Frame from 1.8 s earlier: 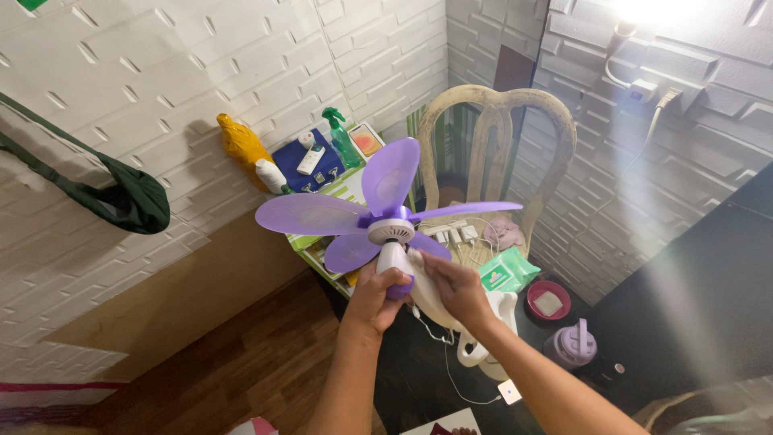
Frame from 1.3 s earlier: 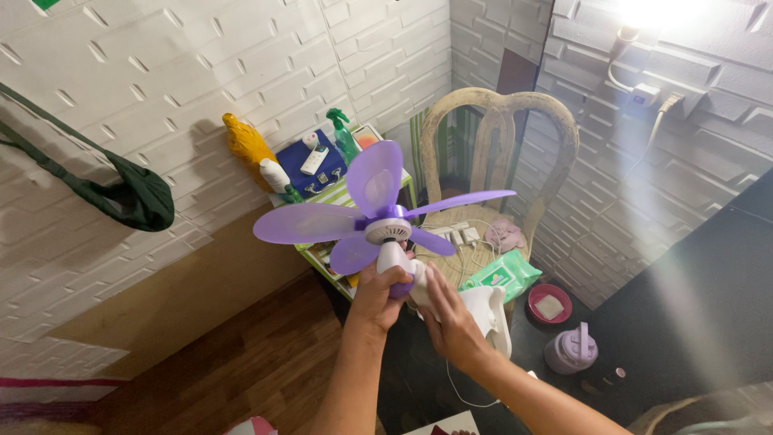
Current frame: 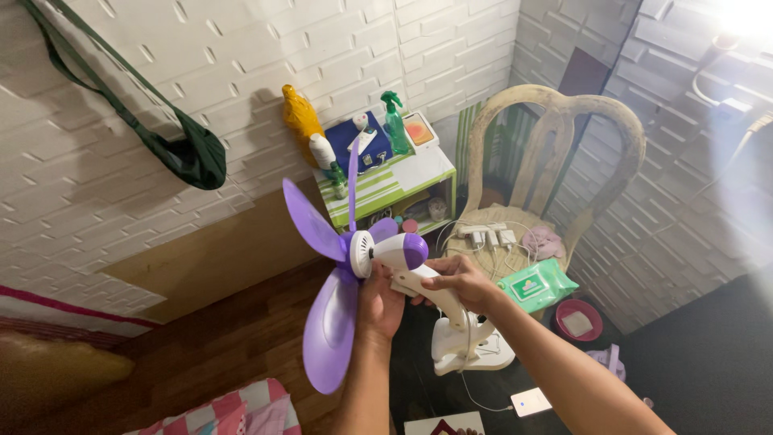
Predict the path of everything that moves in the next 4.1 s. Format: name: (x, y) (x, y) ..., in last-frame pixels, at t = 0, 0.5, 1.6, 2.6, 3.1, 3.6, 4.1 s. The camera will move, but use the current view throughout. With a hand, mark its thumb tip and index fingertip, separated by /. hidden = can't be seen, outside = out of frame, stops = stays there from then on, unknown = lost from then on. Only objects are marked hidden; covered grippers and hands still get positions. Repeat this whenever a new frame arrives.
purple and white clip fan: (389, 251) (384, 245) (374, 245) (401, 236) (404, 242) (413, 243) (432, 250)
white wet wipe: hidden (404, 278) (403, 261) (418, 236) (407, 230) (423, 240) (466, 219)
left hand: (373, 263)/(392, 255) (381, 270)/(397, 253) (376, 249)/(382, 239) (404, 244)/(409, 229) (422, 260)/(423, 245) (426, 258)/(425, 234) (446, 264)/(438, 239)
right hand: (425, 283)/(411, 269) (418, 273)/(406, 271) (410, 276)/(409, 268) (441, 258)/(425, 247) (411, 247)/(401, 237) (439, 261)/(431, 248) (478, 217)/(477, 212)

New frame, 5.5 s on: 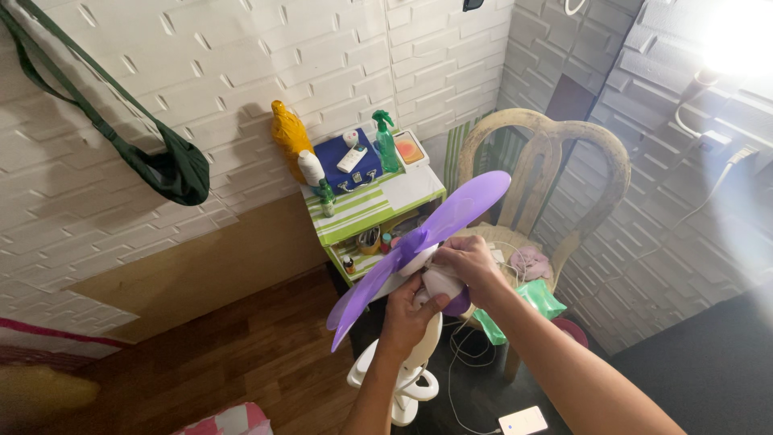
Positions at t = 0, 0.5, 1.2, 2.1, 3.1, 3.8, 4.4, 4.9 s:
white wet wipe: (435, 260) (439, 271) (444, 287) (436, 282) (442, 283) (440, 265) (428, 267) (428, 269)
left hand: (449, 296)/(442, 271) (435, 293)/(434, 267) (451, 302)/(443, 280) (449, 297)/(439, 272) (453, 297)/(444, 271) (456, 299)/(443, 274) (459, 315)/(428, 274) (457, 304)/(433, 271)
right hand: (437, 256)/(433, 258) (423, 280)/(426, 268) (441, 265)/(438, 266) (435, 267)/(441, 261) (448, 269)/(451, 261) (446, 264)/(440, 263) (438, 271)/(436, 265) (434, 271)/(430, 271)

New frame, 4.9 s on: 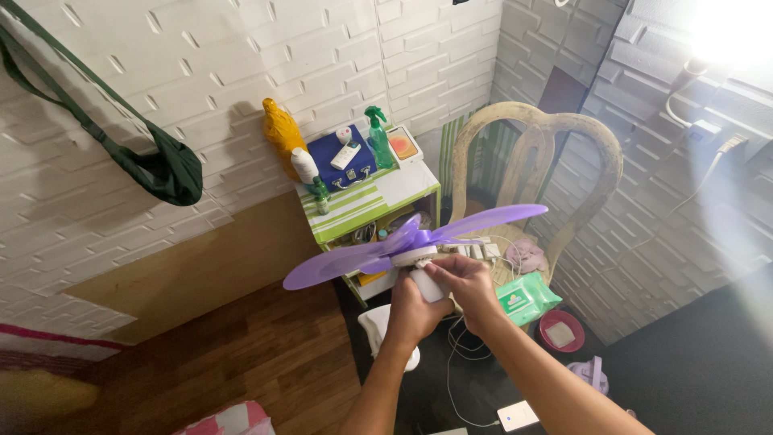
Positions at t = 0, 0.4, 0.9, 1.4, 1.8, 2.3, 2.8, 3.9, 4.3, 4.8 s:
white wet wipe: (424, 263) (437, 276) (434, 276) (424, 262) (417, 264) (428, 284) (424, 271) (440, 274) (438, 276) (416, 273)
left hand: (453, 297)/(429, 266) (444, 294)/(420, 269) (431, 288)/(382, 249) (441, 295)/(394, 254) (438, 290)/(384, 252) (424, 302)/(377, 249) (426, 281)/(381, 245) (436, 302)/(396, 240) (438, 304)/(397, 246) (434, 289)/(392, 242)
right hand: (430, 266)/(426, 265) (438, 266)/(431, 267) (438, 265)/(433, 264) (430, 267)/(430, 263) (424, 272)/(426, 264) (426, 272)/(421, 273) (423, 278)/(425, 275) (448, 276)/(422, 271) (444, 276)/(436, 271) (427, 280)/(423, 270)

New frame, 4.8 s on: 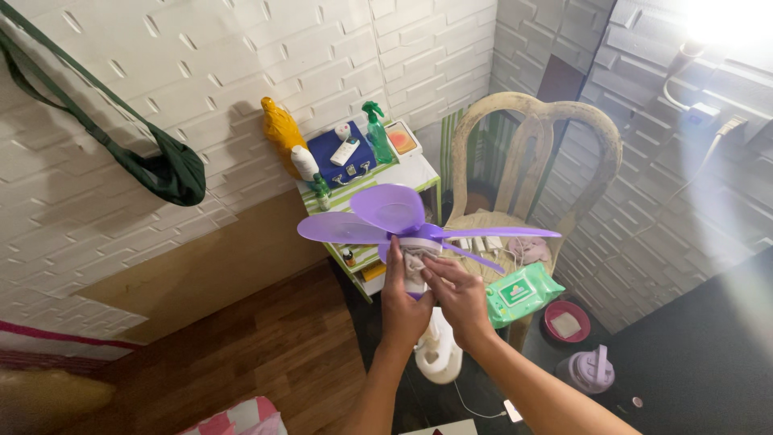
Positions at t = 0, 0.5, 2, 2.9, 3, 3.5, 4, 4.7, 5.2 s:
purple and white clip fan: (415, 268) (415, 271) (428, 275) (407, 266) (407, 268) (415, 266) (399, 253) (386, 244) (388, 244)
white wet wipe: (415, 267) (434, 268) (445, 274) (434, 261) (452, 254) (437, 269) (426, 261) (419, 264) (428, 255)
left hand: (434, 282)/(391, 236) (426, 292)/(390, 237) (444, 297)/(404, 246) (424, 287)/(384, 239) (421, 290)/(384, 238) (425, 287)/(393, 236) (409, 269)/(379, 230) (400, 254)/(382, 229) (402, 252)/(387, 229)
right hand: (427, 274)/(423, 263) (431, 276)/(421, 273) (447, 266)/(438, 262) (446, 267)/(436, 262) (460, 260)/(457, 250) (444, 271)/(437, 259) (430, 286)/(429, 277) (427, 297)/(423, 278) (442, 263)/(436, 253)

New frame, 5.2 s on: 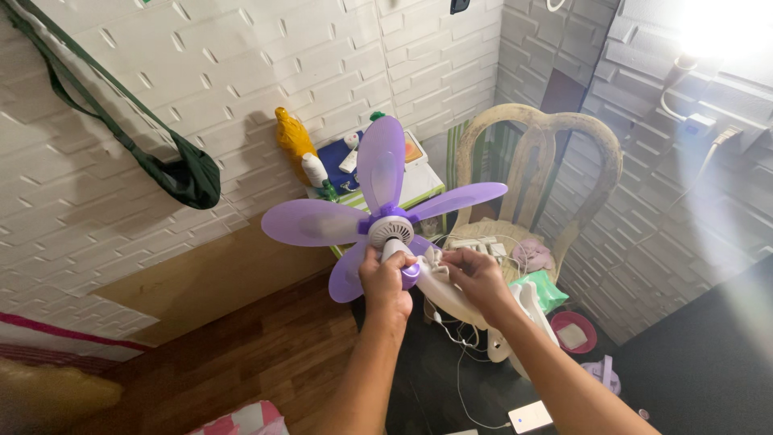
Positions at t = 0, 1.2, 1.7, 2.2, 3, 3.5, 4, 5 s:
purple and white clip fan: (395, 250) (408, 234) (413, 229) (415, 235) (412, 241) (415, 247) (400, 239) (411, 237)
white wet wipe: (434, 262) (449, 292) (448, 266) (448, 273) (433, 277) (434, 279) (437, 282) (446, 261)
left hand: (409, 258)/(395, 236) (416, 245)/(386, 203) (422, 244)/(404, 201) (423, 240)/(397, 210) (433, 241)/(416, 238) (432, 248)/(420, 239) (409, 234)/(407, 232) (426, 235)/(418, 228)
right hand: (447, 270)/(442, 261) (454, 291)/(441, 282) (450, 257)/(433, 259) (441, 276)/(427, 263) (409, 302)/(436, 253) (422, 304)/(438, 259) (423, 284)/(428, 241) (454, 271)/(453, 246)

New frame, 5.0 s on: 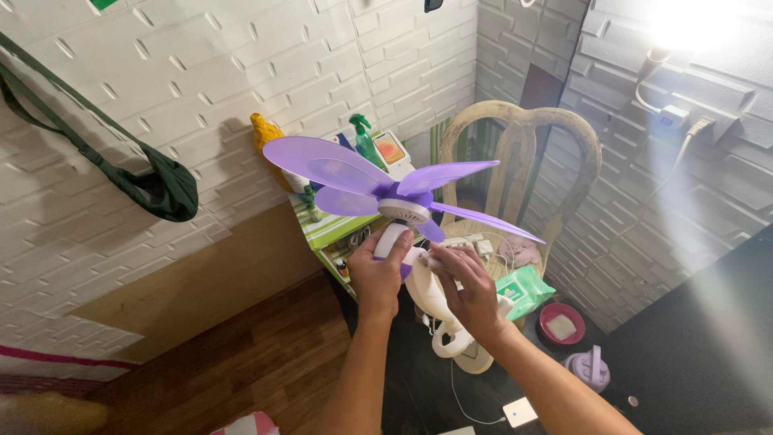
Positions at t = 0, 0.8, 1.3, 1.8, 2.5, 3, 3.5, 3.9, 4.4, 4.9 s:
purple and white clip fan: (393, 237) (395, 235) (404, 232) (426, 231) (476, 223) (521, 221) (544, 229) (519, 236) (470, 214) (445, 212)
white wet wipe: (429, 260) (427, 252) (444, 258) (462, 265) (483, 280) (521, 281) (534, 306) (519, 326) (541, 303) (593, 312)
left hand: (408, 234)/(400, 227) (410, 230)/(399, 225) (418, 229)/(412, 219) (440, 226)/(431, 219) (494, 227)/(477, 211) (534, 224)/(523, 207) (553, 227)/(539, 211) (527, 233)/(514, 218) (507, 246)/(499, 240) (482, 244)/(478, 241)
right hand: (437, 269)/(434, 244) (434, 281)/(433, 251) (450, 263)/(432, 251) (463, 258)/(446, 258) (484, 288)/(470, 274) (526, 272)/(512, 252) (519, 312)/(520, 296) (511, 341)/(508, 319) (534, 315)/(526, 291) (618, 319)/(587, 288)

